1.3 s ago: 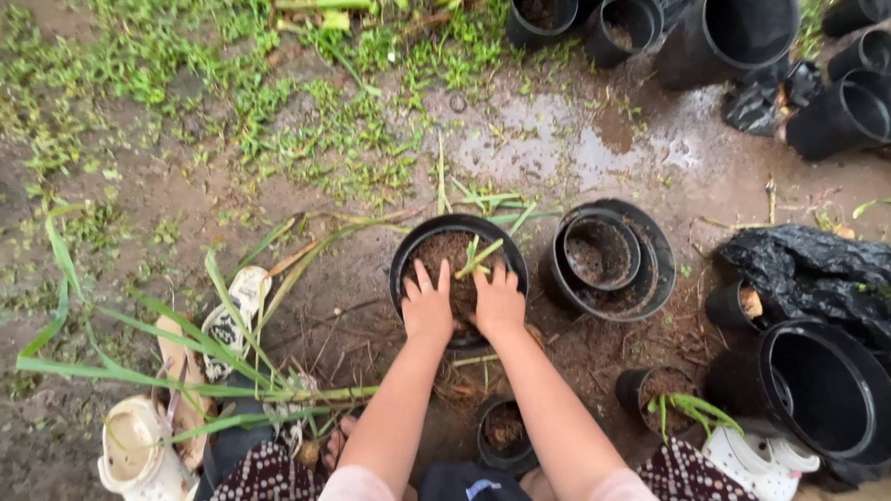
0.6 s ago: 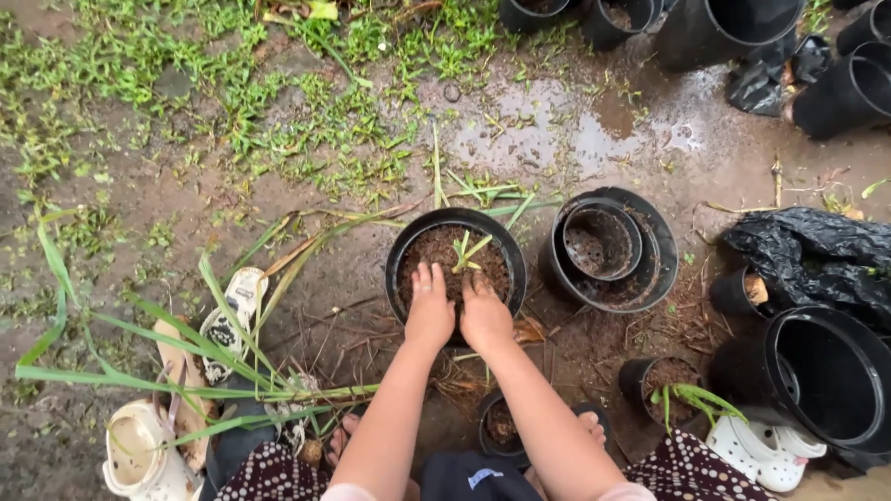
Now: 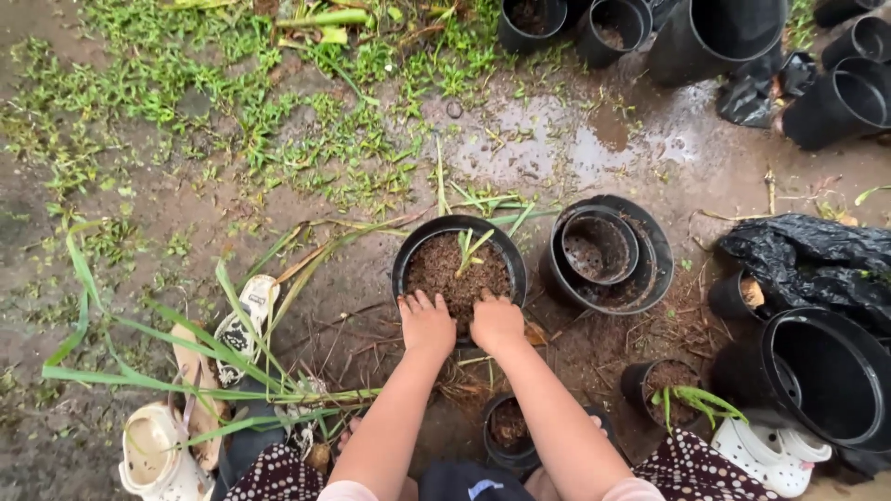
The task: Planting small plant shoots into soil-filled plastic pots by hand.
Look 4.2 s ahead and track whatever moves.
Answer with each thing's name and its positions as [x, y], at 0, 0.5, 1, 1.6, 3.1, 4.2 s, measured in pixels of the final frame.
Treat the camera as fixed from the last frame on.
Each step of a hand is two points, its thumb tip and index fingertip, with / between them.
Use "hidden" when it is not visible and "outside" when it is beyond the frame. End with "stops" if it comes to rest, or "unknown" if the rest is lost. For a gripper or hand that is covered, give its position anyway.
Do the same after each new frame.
black plastic pot with soil and green shoot: [459, 281] [459, 281] [459, 281] [455, 291] [454, 300] [454, 300]
left hand: [453, 321]/[435, 296] [443, 301]/[442, 263] [432, 290]/[430, 266] [392, 299]/[389, 279] [440, 319]/[431, 284] [434, 327]/[429, 293]
right hand: [477, 321]/[481, 311] [474, 289]/[476, 271] [475, 287]/[479, 283] [502, 327]/[509, 327] [470, 303]/[471, 292] [464, 320]/[465, 310]

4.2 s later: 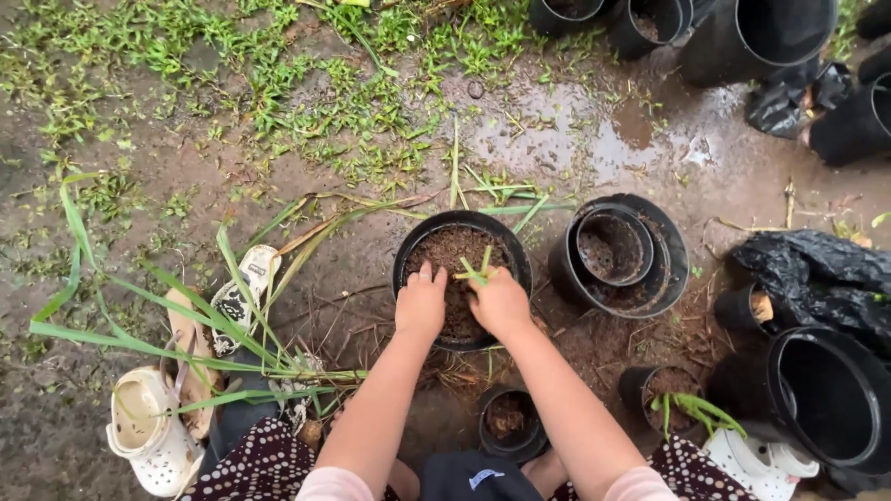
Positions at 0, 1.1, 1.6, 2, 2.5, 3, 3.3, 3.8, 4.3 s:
black plastic pot with soil and green shoot: [461, 280] [461, 280] [461, 280] [461, 280] [461, 280] [461, 280] [469, 277] [431, 252] [412, 247]
left hand: [442, 304]/[439, 269] [454, 321]/[451, 321] [432, 297]/[435, 289] [434, 281]/[444, 272] [441, 283]/[444, 270] [438, 280]/[438, 272] [413, 291]/[385, 274] [380, 296]/[377, 275] [369, 292]/[365, 272]
right hand: [472, 299]/[474, 290] [476, 307]/[465, 304] [481, 289]/[484, 279] [474, 274]/[469, 267] [477, 280]/[474, 269] [480, 303]/[494, 287] [531, 296]/[550, 287] [498, 279]/[493, 279] [476, 269]/[478, 272]

